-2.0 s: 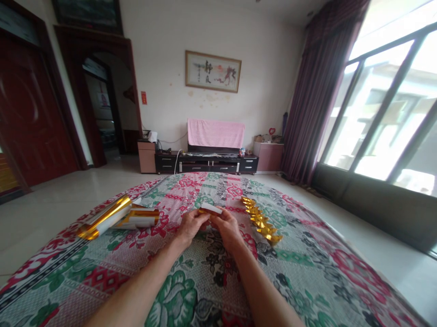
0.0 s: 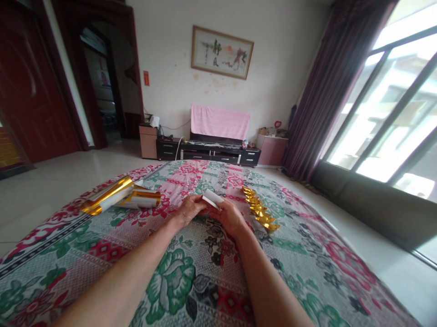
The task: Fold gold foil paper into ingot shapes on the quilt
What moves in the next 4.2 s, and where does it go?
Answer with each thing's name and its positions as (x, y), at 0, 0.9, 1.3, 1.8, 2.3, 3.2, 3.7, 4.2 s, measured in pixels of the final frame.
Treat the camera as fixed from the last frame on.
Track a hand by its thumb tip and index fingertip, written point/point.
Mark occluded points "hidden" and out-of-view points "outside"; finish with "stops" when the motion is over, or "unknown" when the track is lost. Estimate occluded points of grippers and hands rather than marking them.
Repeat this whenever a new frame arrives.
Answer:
small gold foil sheet with white backing: (212, 200) (210, 202) (207, 208) (209, 211) (211, 209) (215, 209) (213, 205) (212, 205)
left hand: (210, 205)/(212, 203) (208, 198)/(208, 195) (205, 203)/(207, 194) (208, 210)/(212, 201) (211, 214)/(213, 215) (208, 214)/(212, 215) (208, 215)/(213, 217) (208, 214)/(216, 209)
right hand: (217, 204)/(213, 197) (213, 207)/(212, 194) (218, 199)/(216, 194) (213, 208)/(211, 198) (216, 206)/(212, 201) (220, 207)/(223, 198) (219, 206)/(220, 196) (218, 209)/(213, 202)

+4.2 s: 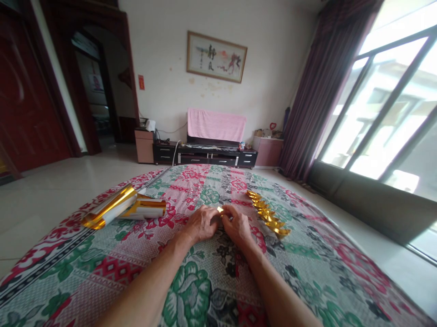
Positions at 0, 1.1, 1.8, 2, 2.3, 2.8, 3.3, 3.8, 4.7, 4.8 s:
small gold foil sheet with white backing: (221, 212) (217, 218) (218, 222) (217, 223) (217, 223) (217, 224) (215, 225) stops
left hand: (216, 222)/(224, 216) (215, 220)/(221, 217) (214, 220)/(219, 216) (212, 220)/(216, 220) stops
right hand: (227, 216)/(221, 209) (221, 219)/(214, 218) (223, 215)/(218, 214) (224, 216)/(220, 217) (223, 217)/(220, 217) (224, 217)/(221, 217) (221, 220)/(217, 220) (219, 230)/(213, 229) (218, 219)/(217, 224) (218, 219)/(217, 224)

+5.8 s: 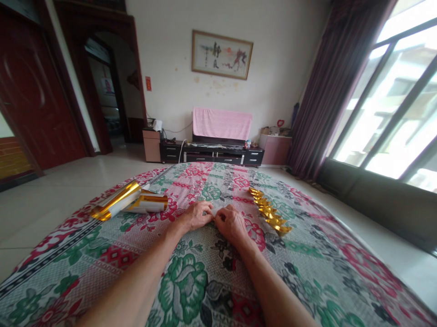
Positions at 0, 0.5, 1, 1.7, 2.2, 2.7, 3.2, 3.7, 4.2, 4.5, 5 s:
right hand: (218, 215)/(217, 219) (221, 216)/(219, 219) (220, 216)/(218, 219) (221, 217)/(221, 221) (221, 217)/(217, 220) (220, 217)/(216, 218) (222, 217)/(217, 216) (224, 215)/(218, 211) (224, 216)/(218, 215) (224, 215)/(218, 213) (227, 218)/(220, 219)

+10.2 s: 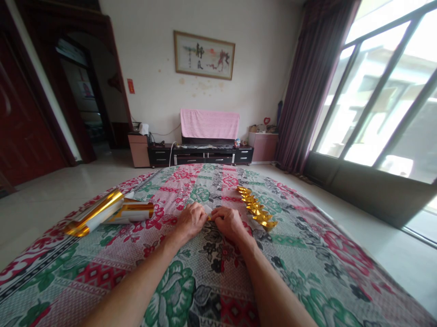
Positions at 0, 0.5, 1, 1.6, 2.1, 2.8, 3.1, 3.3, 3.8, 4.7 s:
left hand: (204, 213)/(203, 219) (204, 213)/(203, 219) (204, 213)/(203, 219) (204, 213)/(202, 219) (204, 214)/(203, 217) (201, 216)/(205, 216) (198, 216)/(205, 215) (194, 208)/(197, 206) (203, 217)/(208, 220) (204, 219)/(209, 217)
right hand: (218, 218)/(209, 221) (219, 218)/(210, 220) (218, 220)/(206, 220) (218, 219)/(207, 220) (218, 218)/(207, 220) (218, 219)/(207, 220) (218, 218)/(207, 220) (218, 218)/(207, 220) (217, 219)/(208, 222) (217, 216)/(210, 207)

